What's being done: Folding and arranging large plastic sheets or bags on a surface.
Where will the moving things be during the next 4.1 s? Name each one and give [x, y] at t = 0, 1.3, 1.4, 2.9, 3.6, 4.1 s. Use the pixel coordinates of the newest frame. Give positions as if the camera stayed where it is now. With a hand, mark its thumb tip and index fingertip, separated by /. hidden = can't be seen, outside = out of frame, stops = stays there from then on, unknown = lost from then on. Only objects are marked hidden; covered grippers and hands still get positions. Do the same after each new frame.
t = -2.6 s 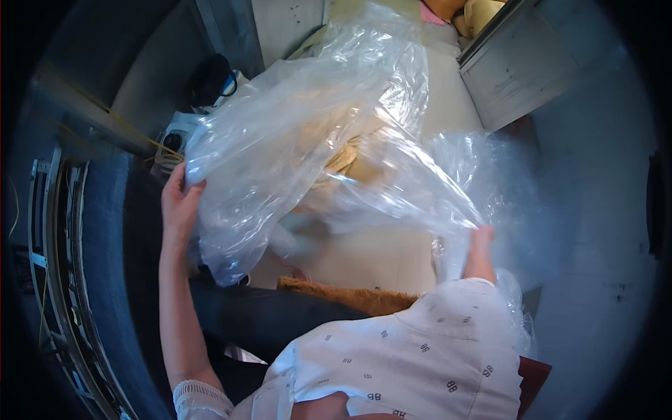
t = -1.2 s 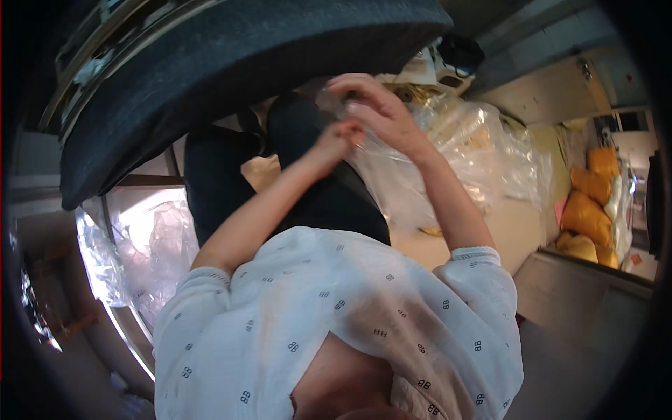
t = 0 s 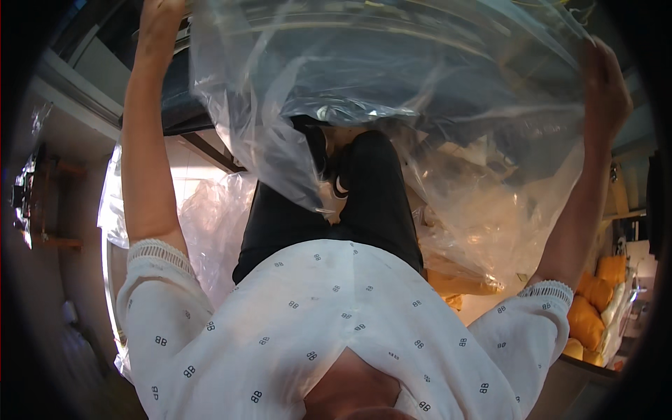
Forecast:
large clear plastic sheet: [388, 105] [324, 112] [323, 114] [278, 144] [309, 118] hidden
long clear plastic bag: [112, 199] [112, 199] [112, 199] [112, 199] [132, 148] [291, 118]
left hand: outside [203, 93]/[195, 71] [197, 90]/[187, 71] [162, 187]/[144, 186] [175, 114]/[176, 92] [223, 200]/[216, 182]
right hand: [592, 58]/[597, 44] [486, 117]/[488, 123] [487, 118]/[489, 124] [273, 141]/[278, 144] [239, 174]/[241, 170] [569, 99]/[561, 87]

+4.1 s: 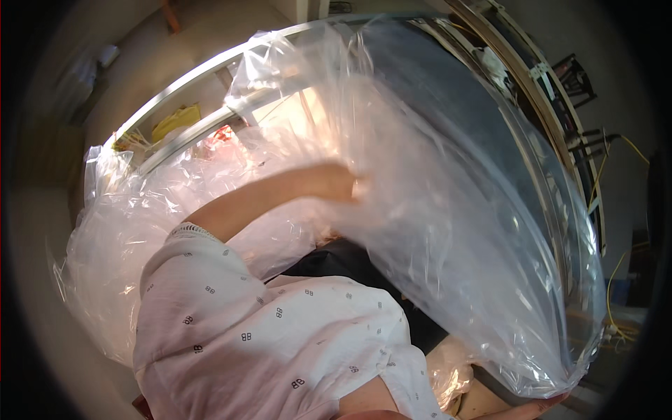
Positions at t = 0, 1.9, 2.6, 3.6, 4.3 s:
long clear plastic bag: [452, 210] [446, 320] [476, 312] [468, 288] [499, 295]
right hand: [564, 378]/[569, 366] [565, 371]/[564, 373] [565, 294]/[561, 290] [553, 276]/[551, 266] [591, 291]/[590, 291]

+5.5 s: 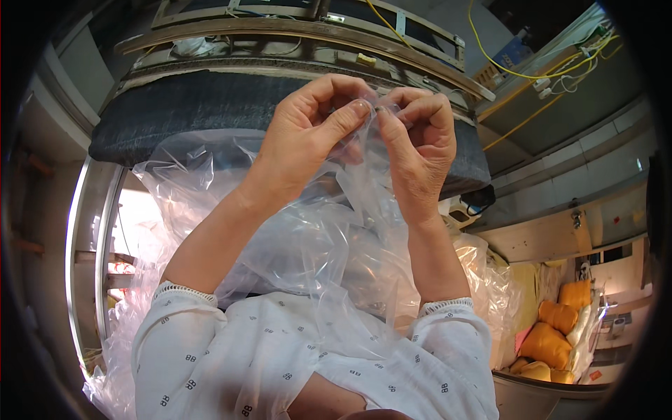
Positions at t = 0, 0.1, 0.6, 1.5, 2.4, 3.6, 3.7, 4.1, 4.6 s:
long clear plastic bag: [320, 231] [317, 233] [291, 193] [368, 244] [280, 196] [365, 205] [368, 195] [314, 182] [333, 186]
left hand: [365, 109]/[372, 95] [361, 107]/[365, 98] [95, 39]/[100, 26] [111, 90]/[108, 89] [129, 90]/[129, 92] [112, 90]/[113, 92] [111, 91]/[113, 92] [97, 104]/[96, 106] [79, 125]/[78, 124]
right hand: [381, 117]/[405, 119] [377, 118]/[400, 118] [431, 181]/[427, 175] [555, 237]/[559, 236] [482, 143]/[489, 144] [571, 213]/[573, 206] [573, 202]/[574, 200] [479, 176]/[488, 159] [461, 149]/[469, 138]

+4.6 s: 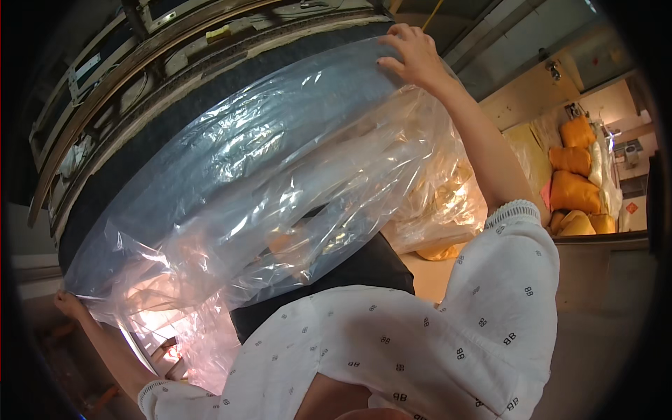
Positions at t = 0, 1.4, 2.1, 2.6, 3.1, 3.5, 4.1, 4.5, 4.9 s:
long clear plastic bag: [273, 178] [198, 215] [313, 178] [374, 175] [369, 187] [358, 218] [390, 197] [316, 161] [299, 153]
left hand: [60, 291]/[59, 290] [65, 303]/[65, 301] [296, 65]/[286, 42] [316, 77]/[316, 77] [124, 171]/[122, 160] [38, 276]/[34, 271] [61, 251]/[60, 253] [71, 288]/[73, 289] [70, 290]/[71, 292]
right hand: [385, 56]/[388, 38] [366, 23]/[367, 17] [360, 48]/[365, 41] [393, 109]/[395, 87] [459, 173]/[463, 163] [442, 227]/[441, 219] [560, 121]/[558, 124] [442, 91]/[444, 71] [419, 35]/[427, 19]

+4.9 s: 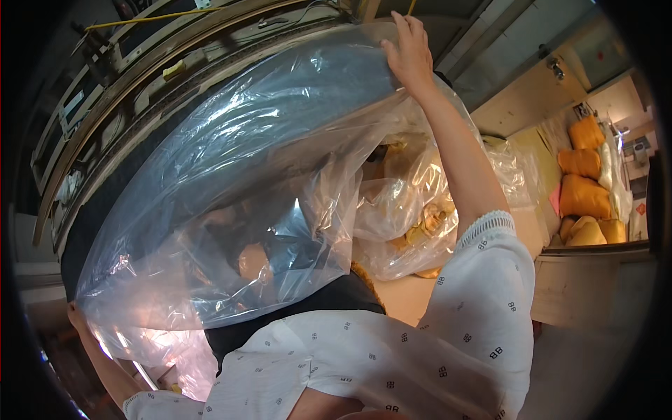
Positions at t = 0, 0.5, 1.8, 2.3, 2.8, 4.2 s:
long clear plastic bag: [268, 178] [243, 201] [188, 230] [181, 264] [243, 256] [265, 271]
left hand: [72, 297]/[74, 299] [73, 291]/[75, 293] [68, 256]/[68, 255] [68, 245]/[68, 244] [72, 237]/[72, 236] [65, 257]/[64, 256]
right hand: [387, 41]/[394, 21] [375, 11]/outside [177, 311]/[164, 303] [256, 268]/[228, 263] [431, 199]/[397, 193] [443, 199]/[446, 164]

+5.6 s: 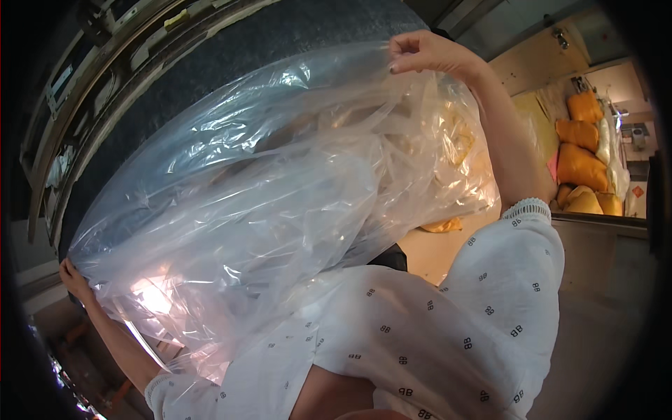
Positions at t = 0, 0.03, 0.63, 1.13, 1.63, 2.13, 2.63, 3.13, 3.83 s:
long clear plastic bag: [268, 189] [267, 189] [260, 202] [227, 179] [222, 182] [259, 168] [295, 184] [257, 203] [252, 145]
left hand: [66, 260]/[65, 258] [66, 260]/[65, 259] [52, 302]/[50, 298] [43, 297]/[42, 291] [47, 242]/[41, 235] outside [223, 56]/[223, 53] [71, 289]/[69, 284] [76, 248]/[77, 246]
right hand: [395, 65]/[404, 62] [395, 63]/[403, 62] [369, 46]/[372, 44] outside outside outside [319, 51]/[315, 37] [434, 112]/[429, 100] outside

